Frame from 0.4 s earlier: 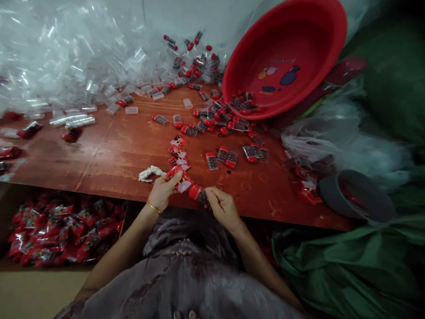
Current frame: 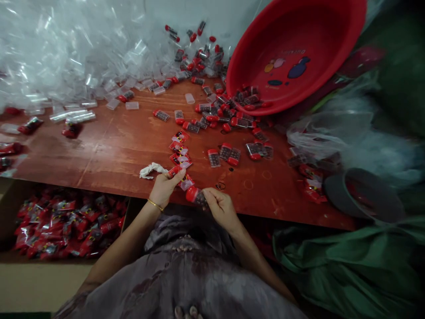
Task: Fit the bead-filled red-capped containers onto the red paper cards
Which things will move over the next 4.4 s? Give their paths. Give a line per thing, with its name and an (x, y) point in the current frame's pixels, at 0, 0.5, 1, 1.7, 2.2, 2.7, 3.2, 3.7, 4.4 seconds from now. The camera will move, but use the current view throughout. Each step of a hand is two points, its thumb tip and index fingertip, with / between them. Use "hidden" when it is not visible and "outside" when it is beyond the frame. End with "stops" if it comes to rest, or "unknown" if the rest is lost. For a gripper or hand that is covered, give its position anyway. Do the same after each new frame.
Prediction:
red-capped bead container: (197, 197) (197, 190) (194, 181) (182, 176) (92, 184) hidden hidden hidden hidden
red printed paper card: (181, 177) (187, 179) (184, 170) (175, 168) (80, 185) hidden hidden hidden hidden
red-capped bead container: (214, 158) (214, 158) (214, 158) (214, 158) (213, 154) (218, 169) stops
red printed paper card: hidden hidden hidden hidden hidden hidden (184, 150) (192, 148) (192, 166)
left hand: (188, 171)/(185, 174) (197, 181)/(192, 179) (196, 174)/(190, 175) (186, 174)/(185, 180) (89, 184)/(99, 184) (142, 170)/(141, 166) (186, 158)/(182, 146) (194, 153)/(193, 158) (197, 168)/(195, 170)
right hand: (205, 191)/(201, 203) (205, 187)/(199, 194) (199, 179)/(194, 182) (186, 181)/(189, 181) (201, 164)/(204, 158) (182, 156)/(191, 156) (199, 151)/(200, 149) (194, 158)/(194, 153) (202, 170)/(197, 178)

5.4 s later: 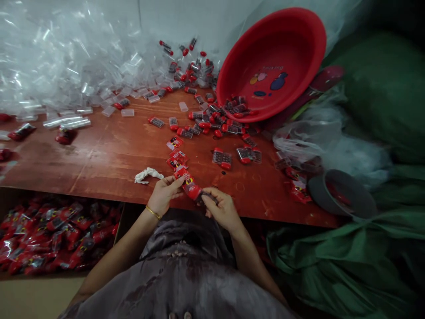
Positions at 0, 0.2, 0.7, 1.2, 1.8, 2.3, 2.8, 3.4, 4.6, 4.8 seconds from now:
red-capped bead container: (195, 193) (194, 191) (189, 183) (183, 181) (187, 180) (187, 182) (189, 178) (194, 178) (198, 185) (198, 182)
red printed paper card: (185, 178) (182, 175) (181, 171) (172, 166) (178, 169) (177, 170) (180, 169) (194, 173) (198, 182) (199, 179)
left hand: (187, 177)/(183, 179) (190, 180)/(187, 178) (189, 175)/(187, 176) (182, 169)/(187, 172) (182, 173)/(185, 177) (190, 171)/(191, 173) (186, 176)/(192, 178) (198, 186)/(199, 184) stops
right hand: (200, 196)/(197, 195) (198, 193)/(194, 192) (193, 183)/(190, 185) (191, 184)/(191, 187) (191, 183)/(192, 186) (189, 187)/(187, 189) (191, 185)/(190, 188) (200, 182)/(196, 179) (206, 187)/(200, 184) (205, 188)/(201, 185)

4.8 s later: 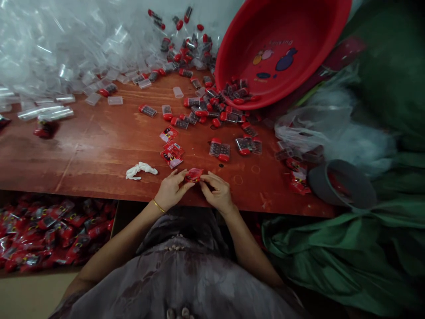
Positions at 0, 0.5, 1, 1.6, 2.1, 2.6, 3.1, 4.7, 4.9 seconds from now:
red printed paper card: (195, 174) (194, 173) (193, 174) (194, 178) (192, 176) (188, 177) (186, 176) hidden hidden
left hand: (194, 183)/(194, 179) (194, 185)/(193, 178) (193, 185)/(194, 181) (191, 187)/(193, 177) (185, 185)/(189, 176) (182, 187)/(186, 176) (188, 184)/(189, 176) (73, 192)/(58, 182) (131, 166)/(126, 156)
right hand: (201, 183)/(197, 180) (202, 182)/(197, 183) (200, 182)/(196, 183) (198, 186)/(193, 184) (187, 186)/(187, 177) (185, 184)/(183, 182) (192, 183)/(188, 181) (178, 150)/(181, 149) (182, 148)/(181, 146)

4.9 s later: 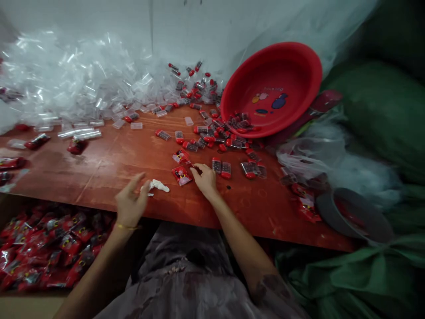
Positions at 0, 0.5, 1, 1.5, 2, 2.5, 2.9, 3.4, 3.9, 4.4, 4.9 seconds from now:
red-capped bead container: (216, 166) (216, 166) (216, 166) (216, 166) (216, 166) (212, 180) (219, 206) (214, 201) (203, 189) (197, 188) hidden
red printed paper card: (187, 164) (198, 172) (187, 181) (198, 186) (185, 177) (188, 180) (198, 191) (195, 188) (187, 180) (186, 184) hidden
left hand: (150, 182)/(146, 173) (197, 172)/(194, 175) (198, 178)/(199, 190) (198, 184)/(198, 183) (191, 176)/(188, 177) (188, 176)/(187, 180) (201, 186)/(198, 191) (207, 195)/(203, 195) (202, 189)/(198, 189) (198, 195)/(198, 199) unknown
right hand: (193, 168)/(192, 167) (203, 181)/(204, 172) (209, 184)/(203, 182) (210, 185)/(201, 182) (205, 170)/(203, 169) (210, 184)/(211, 181) (213, 208)/(211, 206) (208, 202)/(206, 198) (206, 198)/(204, 195) (191, 195)/(197, 193) (212, 173)/(218, 166)

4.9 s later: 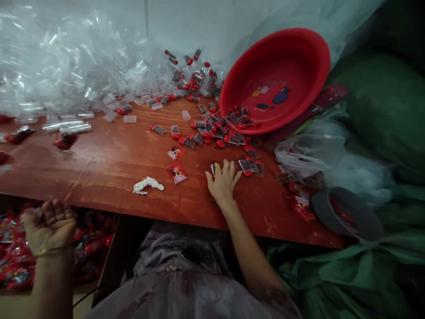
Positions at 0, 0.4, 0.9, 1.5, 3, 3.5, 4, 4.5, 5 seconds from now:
red-capped bead container: (216, 169) (212, 173) (212, 173) (212, 173) (213, 195) (209, 207) (210, 211) (212, 214) (207, 211)
red printed paper card: (176, 171) (177, 170) (187, 162) (190, 158) (187, 186) (194, 191) stops
red printed paper card: (179, 176) (179, 176) (177, 168) (178, 171) stops
right hand: (208, 170)/(215, 163) (179, 172)/(185, 172) (189, 166)/(190, 168) (193, 159)/(194, 171) (215, 200)/(214, 191) (212, 212)/(210, 205) (213, 216)/(212, 210) (216, 219)/(213, 210) (210, 214)/(208, 208)

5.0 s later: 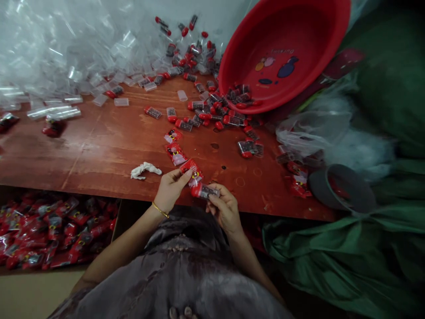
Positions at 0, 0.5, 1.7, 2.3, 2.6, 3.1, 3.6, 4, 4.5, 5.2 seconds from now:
red-capped bead container: (205, 191) (204, 190) (205, 189) (204, 189) (204, 191) (211, 170) (211, 170) (211, 170) (211, 170) (209, 182)
red printed paper card: (192, 172) (188, 169) (186, 171) (179, 168) (183, 170) (192, 175) (193, 174) (193, 177) (189, 174) (182, 171)
left hand: (196, 171)/(195, 171) (196, 174)/(191, 170) (197, 179)/(192, 173) (187, 169)/(184, 168) (187, 165)/(183, 174) (197, 172)/(196, 170) (194, 171)/(193, 172) (195, 174)/(193, 175) (191, 172)/(189, 172) (187, 168)/(184, 171)
right hand: (209, 195)/(206, 189) (207, 194)/(206, 187) (208, 195)/(208, 187) (207, 193)/(205, 188) (209, 195)/(207, 189) (207, 178)/(204, 173) (205, 179)/(200, 187) (200, 183)/(197, 186) (195, 180)/(195, 191) (207, 189)/(210, 179)

